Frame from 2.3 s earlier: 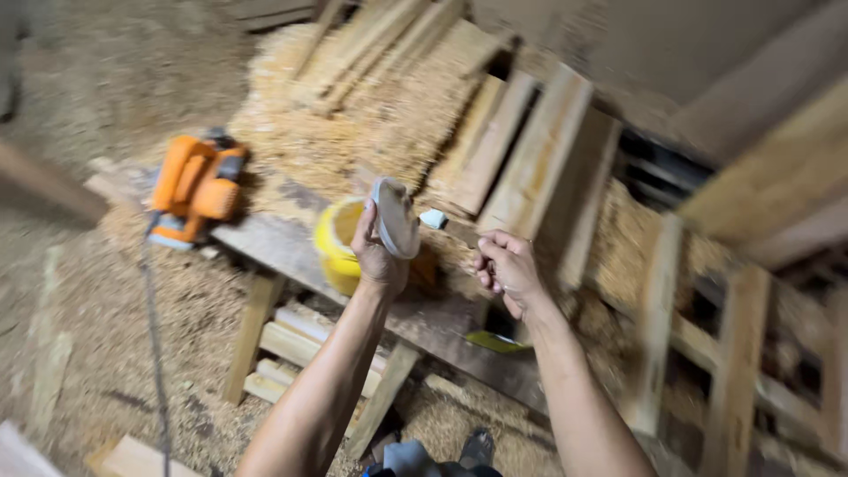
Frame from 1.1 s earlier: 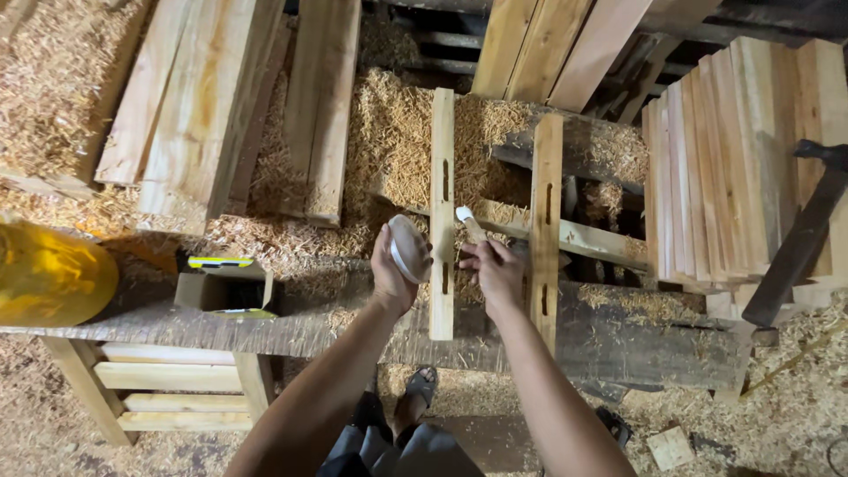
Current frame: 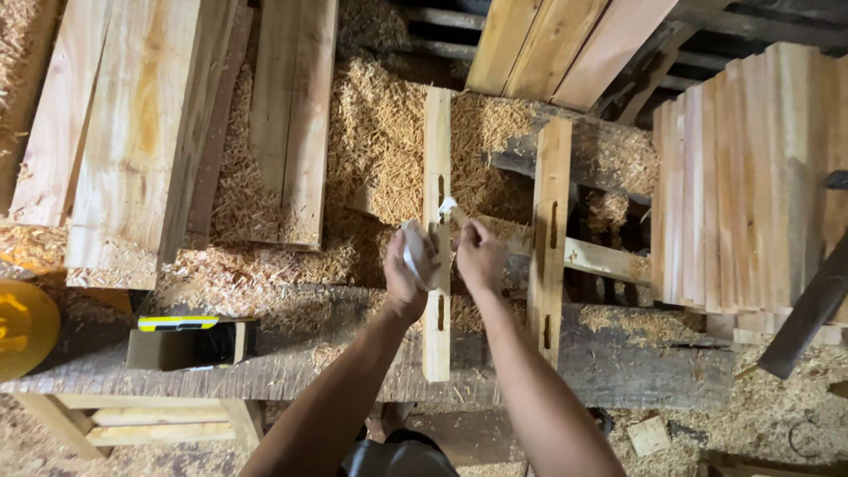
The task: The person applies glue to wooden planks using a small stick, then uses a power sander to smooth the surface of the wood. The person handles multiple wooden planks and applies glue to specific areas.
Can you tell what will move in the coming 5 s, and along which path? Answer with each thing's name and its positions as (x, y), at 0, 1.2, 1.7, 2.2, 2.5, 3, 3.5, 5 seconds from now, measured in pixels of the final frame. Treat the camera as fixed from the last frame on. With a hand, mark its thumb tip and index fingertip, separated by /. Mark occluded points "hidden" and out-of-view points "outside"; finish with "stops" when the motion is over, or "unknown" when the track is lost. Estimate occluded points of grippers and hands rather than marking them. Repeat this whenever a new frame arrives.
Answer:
translucent round plastic lid: (417, 253) (418, 253) (399, 270) (410, 310) (407, 308) (409, 312) (413, 308) outside
small wooden glue stick: (457, 216) (449, 217) (465, 269) (447, 306) (441, 297) (443, 302) (441, 314) outside
left hand: (397, 227)/(426, 220) (397, 232)/(426, 227) (372, 243)/(407, 238) (388, 281)/(420, 275) (389, 283)/(425, 282) (388, 280)/(426, 277) (389, 278)/(421, 272) outside
right hand: (464, 223)/(463, 218) (452, 213)/(450, 204) (478, 277)/(474, 266) (458, 313)/(452, 311) (449, 299)/(448, 311) (449, 305)/(446, 312) (436, 336)/(436, 338) outside

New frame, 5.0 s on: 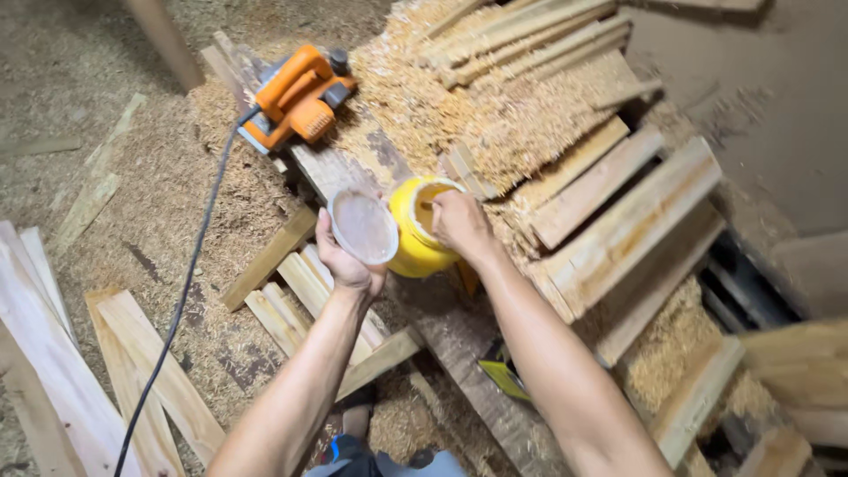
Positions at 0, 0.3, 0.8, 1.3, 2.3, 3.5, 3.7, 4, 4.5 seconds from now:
translucent round plastic lid: (363, 227) (349, 229) (355, 215) (406, 219) (633, 470) outside outside outside outside
small wooden glue stick: (427, 204) (437, 209) (456, 217) (475, 226) outside outside outside outside outside
left hand: (320, 210)/(354, 189) (304, 217)/(340, 192) (314, 201)/(348, 178) (364, 207)/(401, 178) (625, 444)/(639, 437) outside outside outside outside
right hand: (440, 206)/(438, 215) (429, 218)/(431, 216) (434, 220)/(439, 218) (502, 238)/(495, 240) outside outside outside outside outside

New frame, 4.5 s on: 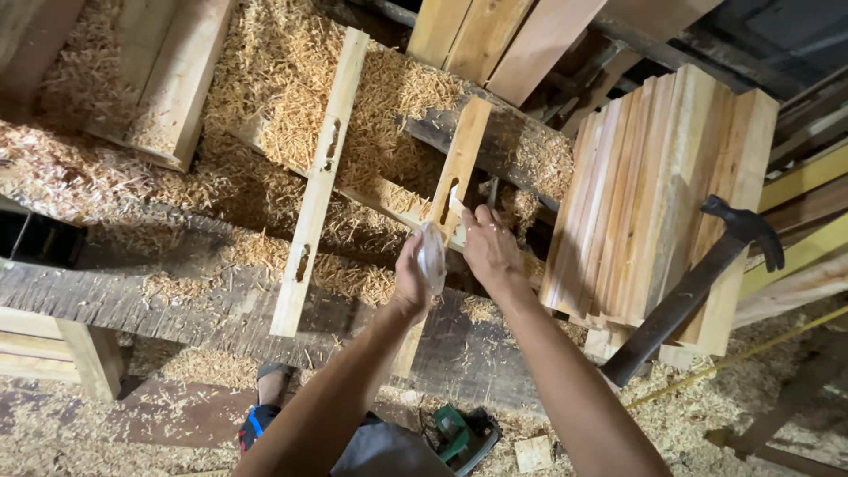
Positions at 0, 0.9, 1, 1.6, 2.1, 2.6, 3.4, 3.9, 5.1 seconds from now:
translucent round plastic lid: (432, 257) (410, 254) (392, 247) (106, 197) outside outside outside outside (374, 278)
small wooden glue stick: (457, 204) (465, 207) (450, 205) (131, 143) outside outside outside outside (473, 238)
left hand: (416, 228)/(435, 223) (383, 230)/(411, 216) (355, 219)/(391, 207) (20, 199)/(84, 151) outside outside outside outside (331, 265)/(366, 244)
right hand: (483, 234)/(469, 209) (484, 225)/(478, 220) (473, 214)/(462, 216) (183, 152)/(187, 170) outside outside outside outside (490, 254)/(478, 258)

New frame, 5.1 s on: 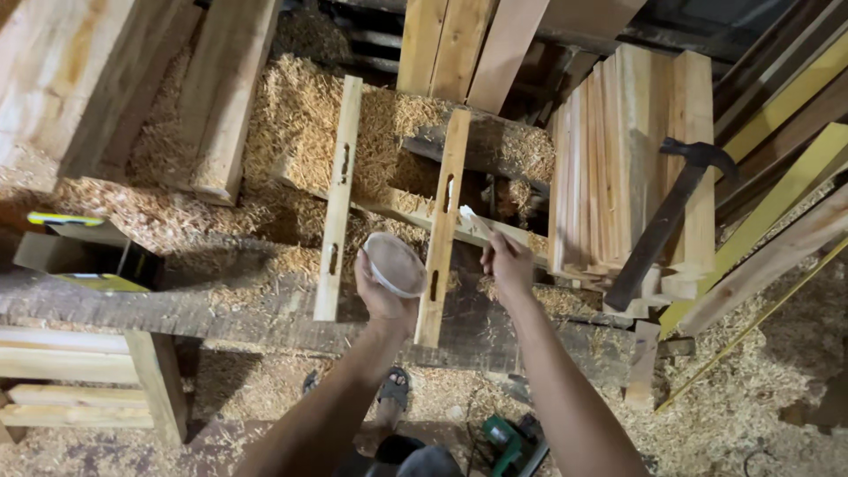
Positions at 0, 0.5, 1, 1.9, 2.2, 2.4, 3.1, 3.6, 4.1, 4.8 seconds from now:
translucent round plastic lid: (395, 265) (397, 269) (403, 269) (335, 254) (251, 251) (176, 242) outside outside outside outside
small wooden glue stick: (476, 223) (455, 200) (453, 206) (397, 205) (300, 204) (205, 195) outside outside outside outside
left hand: (357, 256)/(384, 240) (361, 261)/(389, 247) (369, 262)/(392, 253) (291, 253)/(324, 230) (199, 253)/(243, 221) (116, 246)/(160, 210) outside outside outside outside
right hand: (493, 233)/(484, 240) (467, 216)/(463, 203) (475, 220)/(460, 208) (421, 204)/(420, 210) (329, 206)/(326, 220) (239, 194)/(237, 211) outside outside outside outside

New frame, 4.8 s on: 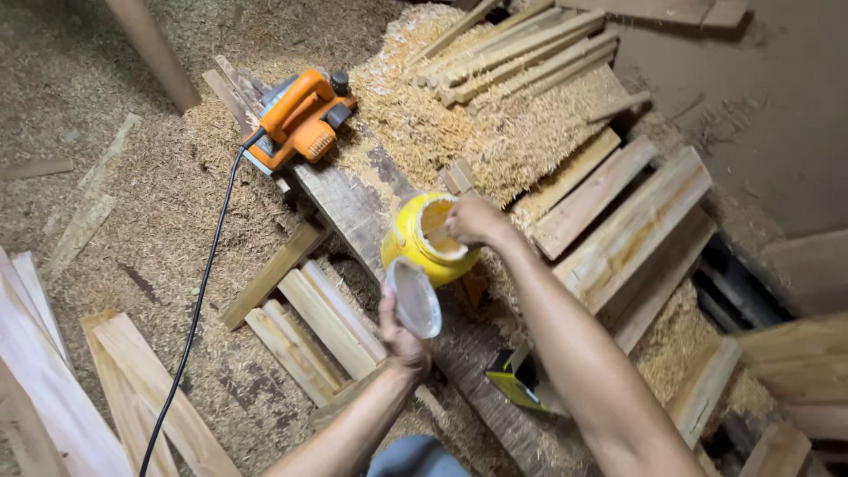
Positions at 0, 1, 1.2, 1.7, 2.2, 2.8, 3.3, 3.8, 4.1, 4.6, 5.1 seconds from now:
translucent round plastic lid: (413, 297) (617, 446) outside outside outside outside outside outside outside outside outside
small wooden glue stick: (440, 232) (675, 442) outside outside outside outside outside outside outside outside outside
left hand: (386, 292)/(400, 264) (582, 417)/(623, 401) (619, 452)/(642, 443) outside outside outside outside outside outside outside outside
right hand: (453, 225)/(453, 237) (706, 471)/(696, 474) outside outside outside outside outside outside outside outside outside

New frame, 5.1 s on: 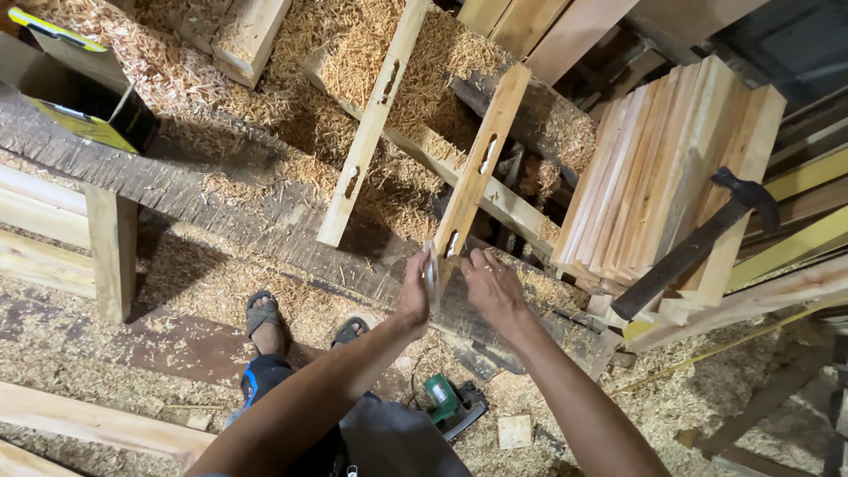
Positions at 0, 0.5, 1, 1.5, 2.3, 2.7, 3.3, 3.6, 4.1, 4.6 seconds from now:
translucent round plastic lid: (431, 274) (425, 272) (290, 180) outside outside outside outside outside outside outside
small wooden glue stick: (456, 258) (462, 253) (354, 169) (56, 2) outside outside outside outside outside outside
left hand: (422, 249)/(430, 254) (410, 244)/(414, 249) (236, 156)/(305, 146) outside outside outside outside outside outside outside
right hand: (483, 276)/(465, 260) (487, 270)/(475, 259) (400, 190)/(388, 195) (200, 61)/(193, 63) outside outside outside outside outside outside

